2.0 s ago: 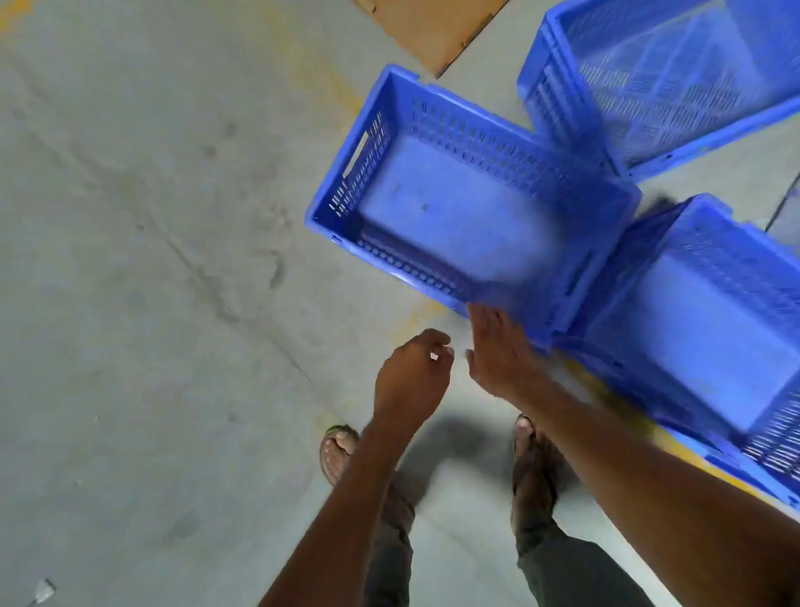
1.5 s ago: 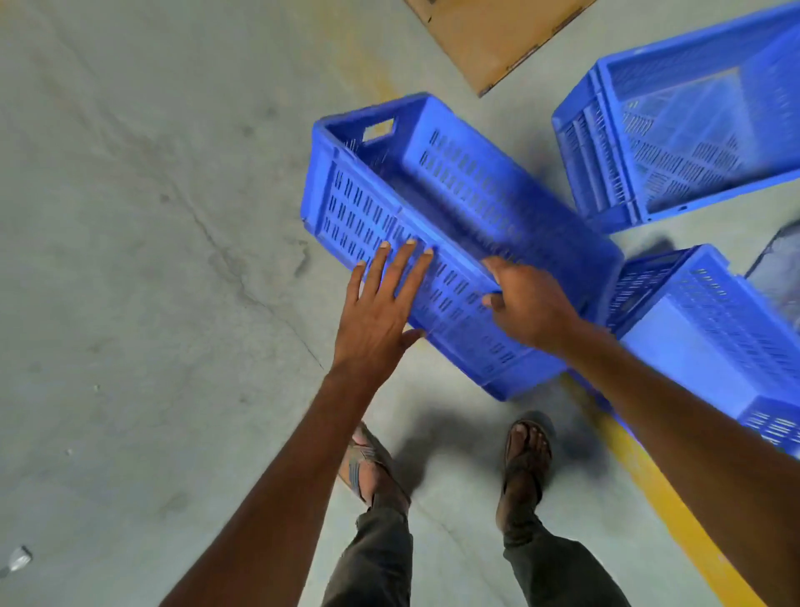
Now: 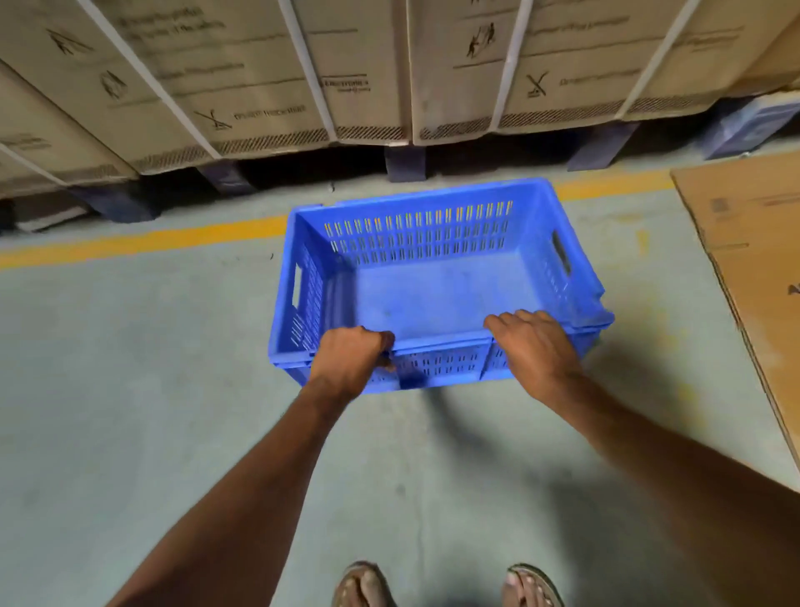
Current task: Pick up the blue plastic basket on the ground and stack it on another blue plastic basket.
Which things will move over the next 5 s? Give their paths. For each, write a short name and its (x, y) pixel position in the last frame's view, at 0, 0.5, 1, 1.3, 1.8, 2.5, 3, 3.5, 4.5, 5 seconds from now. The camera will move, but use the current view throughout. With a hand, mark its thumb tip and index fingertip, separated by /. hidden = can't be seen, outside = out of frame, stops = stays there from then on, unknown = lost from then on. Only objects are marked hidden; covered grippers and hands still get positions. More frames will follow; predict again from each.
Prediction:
blue plastic basket with chipped corner: (438, 285) (432, 255) (435, 248) (434, 246) (421, 243) stops
left hand: (387, 364)/(374, 355) (364, 342)/(376, 337) (366, 331)/(376, 330) (373, 340)/(384, 315) (459, 455)/(445, 415) unknown
right hand: (524, 357)/(501, 342) (524, 335)/(504, 325) (527, 329)/(508, 321) (527, 334)/(504, 313) (626, 433)/(624, 389) unknown

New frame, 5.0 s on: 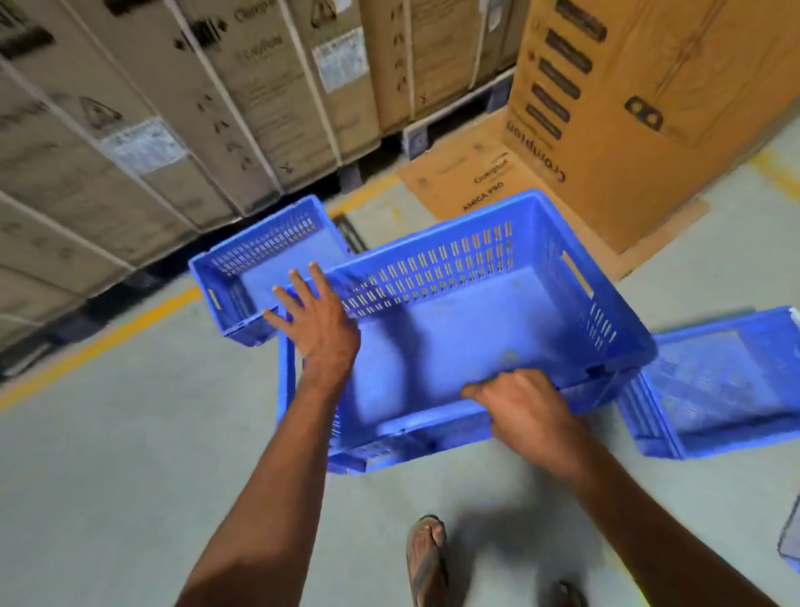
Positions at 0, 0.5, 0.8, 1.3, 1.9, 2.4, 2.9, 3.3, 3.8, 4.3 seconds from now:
blue plastic basket with solid bottom: (460, 332) (358, 227) (284, 213) (240, 231) (249, 209) (253, 233) (260, 247) (260, 250) (261, 252) (261, 257)
left hand: (351, 322)/(309, 274) (249, 279)/(237, 282) (192, 266)/(180, 268) (171, 262)/(162, 275) (191, 264)/(176, 259) (208, 290)/(194, 288) (220, 295)/(204, 289) (222, 295)/(214, 293) (227, 297)/(215, 294) (259, 298)/(248, 301)
right hand: (508, 426)/(487, 410) (424, 232)/(418, 227) (396, 204)/(383, 197) (323, 239)/(321, 221) (309, 198)/(314, 183) (316, 226)/(313, 215) (309, 242)/(314, 232) (311, 247)/(315, 237) (308, 261)/(302, 241) (301, 277)/(294, 269)

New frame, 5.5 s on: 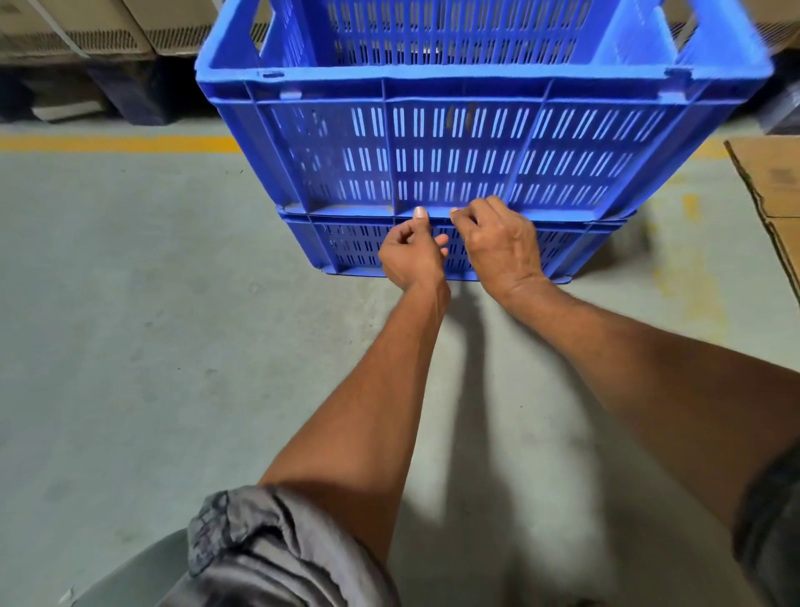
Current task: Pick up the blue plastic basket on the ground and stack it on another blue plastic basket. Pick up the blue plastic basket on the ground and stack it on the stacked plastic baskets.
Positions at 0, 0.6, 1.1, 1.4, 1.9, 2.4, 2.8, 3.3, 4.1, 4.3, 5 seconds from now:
blue plastic basket with solid bottom: (462, 94) (463, 96) (462, 99) (463, 102) (418, 123) stops
left hand: (421, 212)/(428, 228) (420, 213)/(431, 232) (422, 219)/(432, 230) (424, 220)/(434, 230) (743, 61)/(669, 139) unknown
right hand: (473, 220)/(467, 215) (476, 214)/(465, 224) (472, 227)/(469, 227) (474, 217)/(470, 227) (793, 122)/(779, 170) unknown

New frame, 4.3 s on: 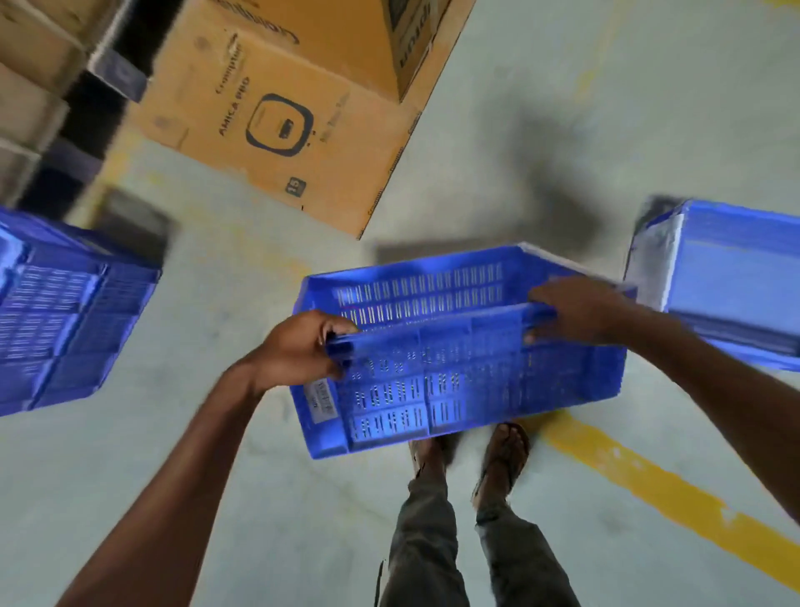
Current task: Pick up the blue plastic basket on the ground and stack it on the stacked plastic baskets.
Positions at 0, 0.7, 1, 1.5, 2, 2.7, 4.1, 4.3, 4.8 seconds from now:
blue plastic basket with lattice bottom: (460, 348) (263, 393) (94, 460) outside outside outside stops
left hand: (334, 380)/(343, 360) (133, 497)/(98, 462) outside outside outside outside outside outside outside
right hand: (523, 339)/(546, 313) (231, 495)/(180, 399) outside outside outside outside outside outside outside

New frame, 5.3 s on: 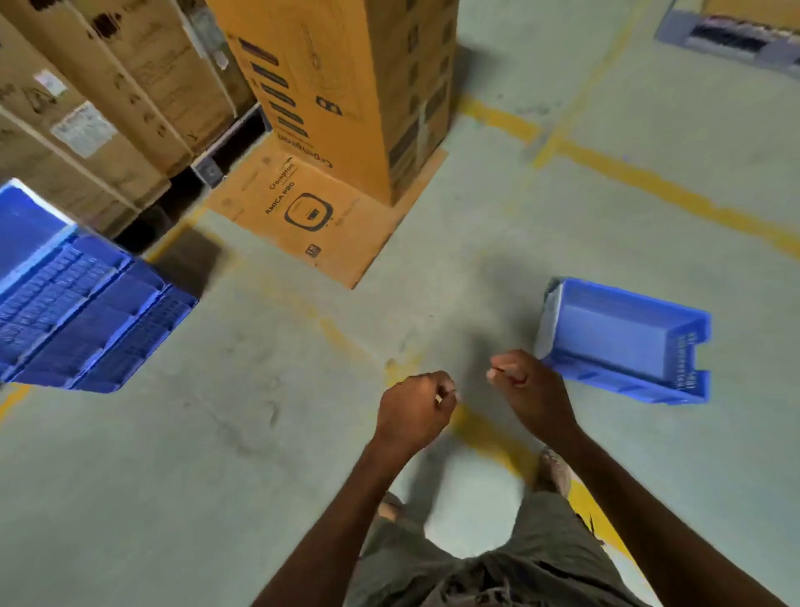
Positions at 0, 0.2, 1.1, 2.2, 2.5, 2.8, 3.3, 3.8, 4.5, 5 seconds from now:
blue plastic basket with notched end: (625, 340) (625, 340) (618, 347) (439, 354) (346, 333) (253, 323) (115, 269) (49, 215) outside outside
left hand: (466, 390)/(462, 390) (574, 382)/(568, 382) (591, 378)/(585, 364) (426, 405)/(420, 388) (316, 416)/(300, 412) (121, 305)/(104, 271) outside outside outside outside
right hand: (503, 376)/(505, 369) (604, 380)/(604, 376) (599, 372)/(601, 370) (459, 397)/(454, 377) (343, 395)/(323, 389) (205, 373)/(180, 378) (16, 242)/outside outside outside outside

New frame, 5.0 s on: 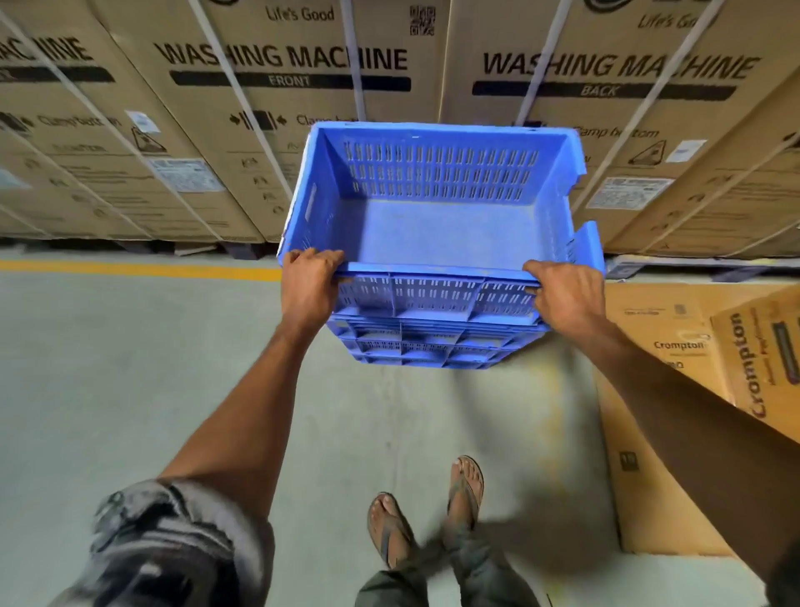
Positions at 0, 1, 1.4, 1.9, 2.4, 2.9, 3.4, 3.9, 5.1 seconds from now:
blue plastic basket with notched end: (440, 225) (443, 242) (443, 257) (442, 282) (443, 282) (445, 282) (447, 260) (450, 264) (456, 259)
left hand: (329, 286)/(336, 279) (396, 279)/(388, 259) (385, 267)/(379, 244) (384, 283)/(380, 262) (387, 287)/(383, 268) (385, 293)/(379, 277) (392, 316)/(400, 324) (396, 319)/(402, 324) (413, 273)/(406, 269)
right hand: (548, 298)/(538, 283) (471, 295)/(483, 265) (472, 277)/(478, 265) (471, 289)/(479, 270) (476, 290)/(477, 268) (472, 302)/(472, 279) (491, 324)/(485, 330) (496, 320)/(493, 324) (485, 279)/(487, 272)

